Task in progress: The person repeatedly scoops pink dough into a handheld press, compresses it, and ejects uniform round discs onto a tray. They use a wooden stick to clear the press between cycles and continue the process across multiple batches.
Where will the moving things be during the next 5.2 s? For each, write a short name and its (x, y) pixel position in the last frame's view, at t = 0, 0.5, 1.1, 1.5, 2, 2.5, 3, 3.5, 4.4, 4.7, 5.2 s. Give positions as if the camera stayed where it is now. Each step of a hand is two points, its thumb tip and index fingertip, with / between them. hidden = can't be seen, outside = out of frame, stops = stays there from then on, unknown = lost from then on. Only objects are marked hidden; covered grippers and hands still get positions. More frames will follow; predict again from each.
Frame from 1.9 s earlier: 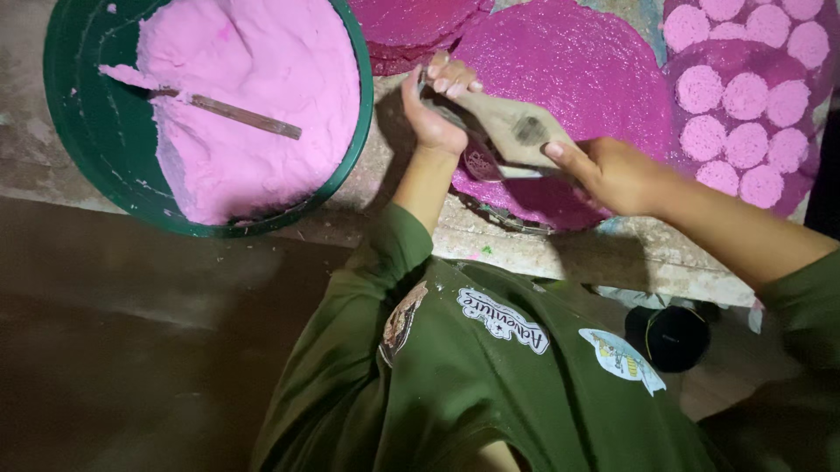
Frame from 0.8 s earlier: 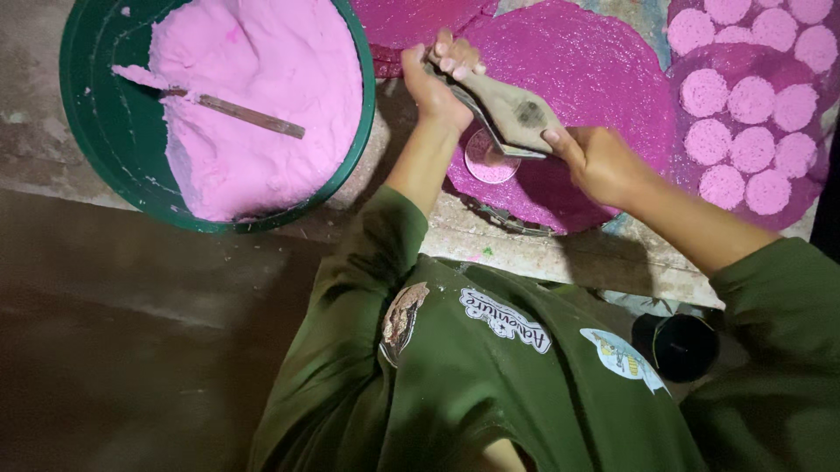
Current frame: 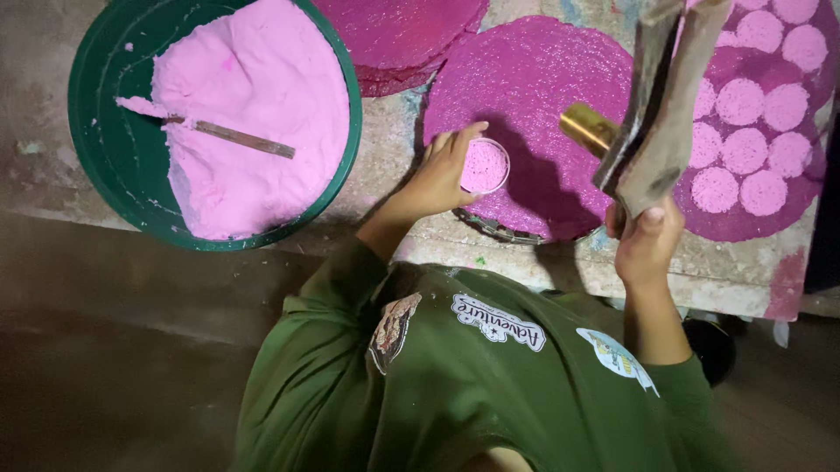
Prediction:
wooden dough press with brass nozzle: (643, 138) (650, 138) (363, 327) (139, 184) (45, 111) (65, 125) (36, 111) (114, 96) (64, 83) (142, 82) (124, 88)
wooden stick: (220, 132) (220, 132) (220, 132) (220, 132) (169, 94) (131, 95) (169, 144) (100, 30) (22, 26) (83, 37) (172, 53)
white ring mold: (482, 167) (505, 105) (447, 75) stops
left hand: (478, 197)/(480, 124) (532, 159)/(543, 41) (348, 288)/(382, 255) (101, 215)/(145, 182) (84, 127)/(72, 124) (100, 129)/(81, 123) (64, 110)/(45, 110) (145, 109)/(84, 51) (99, 83)/(70, 63) (172, 99)/(156, 74) (170, 106)/(137, 68)
right hand: (663, 214)/(624, 186) (633, 218)/(622, 205) (413, 310)/(428, 264) (301, 95)/(304, 81) (199, 108)/(198, 88) (167, 97)/(177, 99) (179, 150)/(180, 143) (142, 30)/(157, 21) outside (88, 80)/(63, 59) (141, 102)/(132, 87)

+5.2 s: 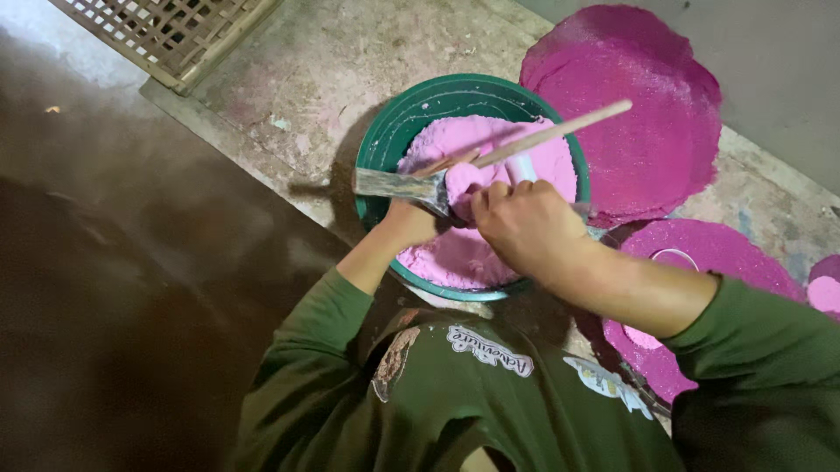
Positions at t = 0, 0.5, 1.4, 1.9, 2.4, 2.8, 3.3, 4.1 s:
wooden dough press with brass nozzle: (457, 181) (439, 175) (416, 132) (339, 77) (571, 285) (576, 364) (728, 392) (792, 451)
wooden stick: (577, 210) (497, 174) (503, 169) (466, 207) (382, 229) stops
left hand: (477, 206)/(480, 175) (451, 180)/(451, 133) (441, 161)/(421, 106) (371, 109)/(367, 107) (540, 304)/(567, 270) (564, 362)/(575, 340) (632, 301)/(675, 257) (609, 326)/(618, 315)
right hand: (496, 211)/(494, 197) (559, 172)/(536, 158) (500, 186)/(496, 155) (473, 211)/(454, 188) (714, 295)/(769, 233) (602, 410)/(625, 404) (683, 469)/(693, 418) outside/(744, 445)

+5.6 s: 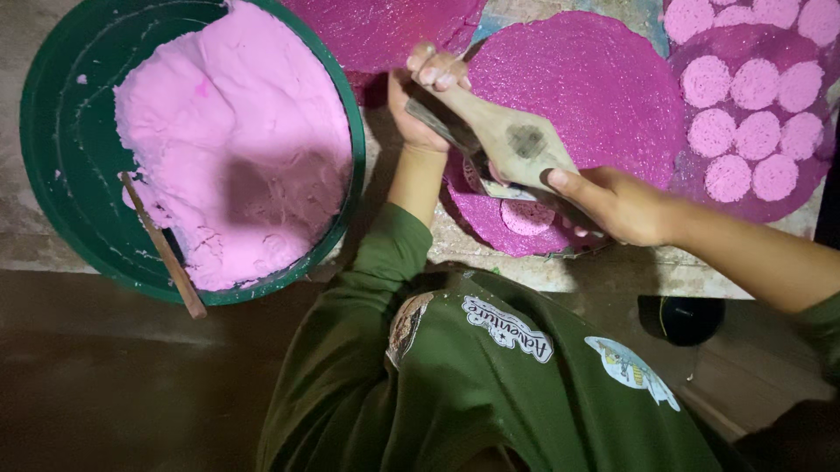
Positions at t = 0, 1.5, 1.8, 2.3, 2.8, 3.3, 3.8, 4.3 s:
wooden dough press with brass nozzle: (505, 142) (510, 117) (597, 138) (699, 171) (695, 155) (541, 82) (526, 82) (509, 66)
white ring mold: (486, 173) (486, 173) (486, 173) (496, 174) (506, 106) stops
left hand: (400, 69)/(411, 73) (409, 27)/(431, 26) (474, 172)/(477, 105) (483, 203)/(491, 118) (500, 116)/(501, 50) outside/(450, 0) (414, 3)/(434, 28) outside/(411, 1)
right hand: (554, 173)/(569, 220) (548, 159)/(552, 163) (633, 212)/(592, 188) (718, 258)/(673, 200) (708, 235)/(651, 191) (590, 107)/(597, 155) (567, 101)/(598, 135) (540, 91)/(557, 106)

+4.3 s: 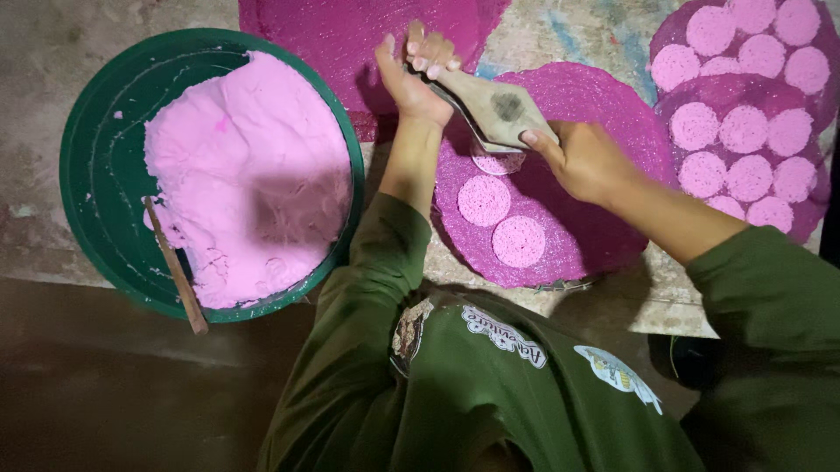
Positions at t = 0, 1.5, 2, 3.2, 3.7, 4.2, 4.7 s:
wooden dough press with brass nozzle: (499, 111) (703, 175) (727, 203) (366, 421) (147, 205) (75, 209) (87, 210)
wooden stick: (175, 265) (175, 265) (175, 265) (175, 265) (196, 267) (218, 268) (241, 270)
white ring mold: (497, 149) (496, 150) (498, 137) (535, 88) stops
left hand: (391, 33)/(410, 54) (487, 172)/(485, 115) (501, 170)/(488, 92) (301, 401)/(325, 376) (169, 247)/(193, 231) (95, 197)/(71, 194) (121, 196)/(64, 186)
right hand: (527, 134)/(546, 147) (715, 241)/(659, 222) (731, 268)/(672, 235) (451, 418)/(469, 369) (162, 104)/(82, 84) (228, 225)/(229, 206) (309, 258)/(235, 244)

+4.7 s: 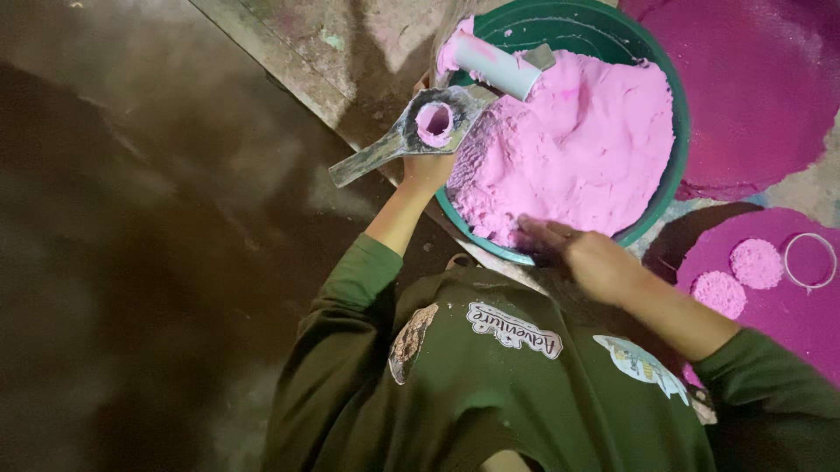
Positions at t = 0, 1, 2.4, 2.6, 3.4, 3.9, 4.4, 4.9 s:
wooden dough press with brass nozzle: (444, 111) (511, 160) (532, 136) (515, 130) (501, 67) (559, 111) (698, 355) (817, 411)
wooden stick: (532, 240) (593, 198) (563, 156) (575, 155) (553, 153) (520, 152) (490, 151) (490, 151)
left hand: (475, 120)/(450, 85) (487, 138)/(507, 112) (538, 156)/(556, 93) (514, 135)/(521, 91) (513, 87)/(497, 33) (548, 180)/(566, 163) (648, 350)/(666, 327) (804, 395)/(814, 381)
right hand: (563, 264)/(521, 213) (642, 225)/(625, 201) (595, 174)/(593, 154) (633, 190)/(628, 172) (568, 175)/(567, 136) (742, 121)/(681, 43) outside/(818, 466) outside/(736, 417)

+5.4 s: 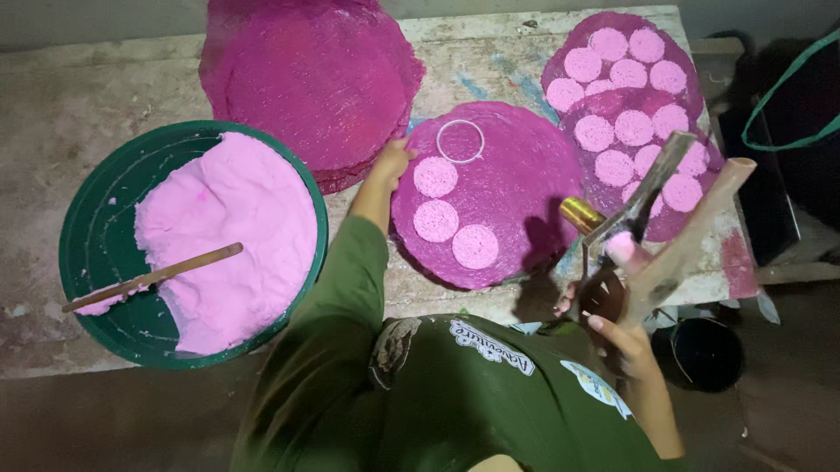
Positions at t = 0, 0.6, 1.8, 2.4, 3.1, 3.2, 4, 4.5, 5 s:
wooden dough press with brass nozzle: (633, 249) (561, 204) (590, 221) (570, 209) (547, 208) (511, 207) (417, 179) (432, 183) (411, 183)
white ring mold: (459, 140) (459, 140) (420, 207) (415, 199) (423, 211) stops
left hand: (415, 138)/(414, 132) (406, 243)/(393, 210) (415, 234)/(421, 224) (391, 201)/(397, 191) (410, 202)/(404, 183) (410, 172)/(412, 151) (322, 142)/(332, 137) (342, 141)/(356, 142) (325, 134)/(335, 138)
right hand: (596, 321)/(600, 276) (543, 284)/(530, 234) (558, 293)/(552, 245) (549, 281)/(536, 237) (533, 274)/(518, 251) (527, 264)/(493, 249) (455, 182)/(483, 208) (461, 190)/(494, 218) (441, 196)/(464, 217)

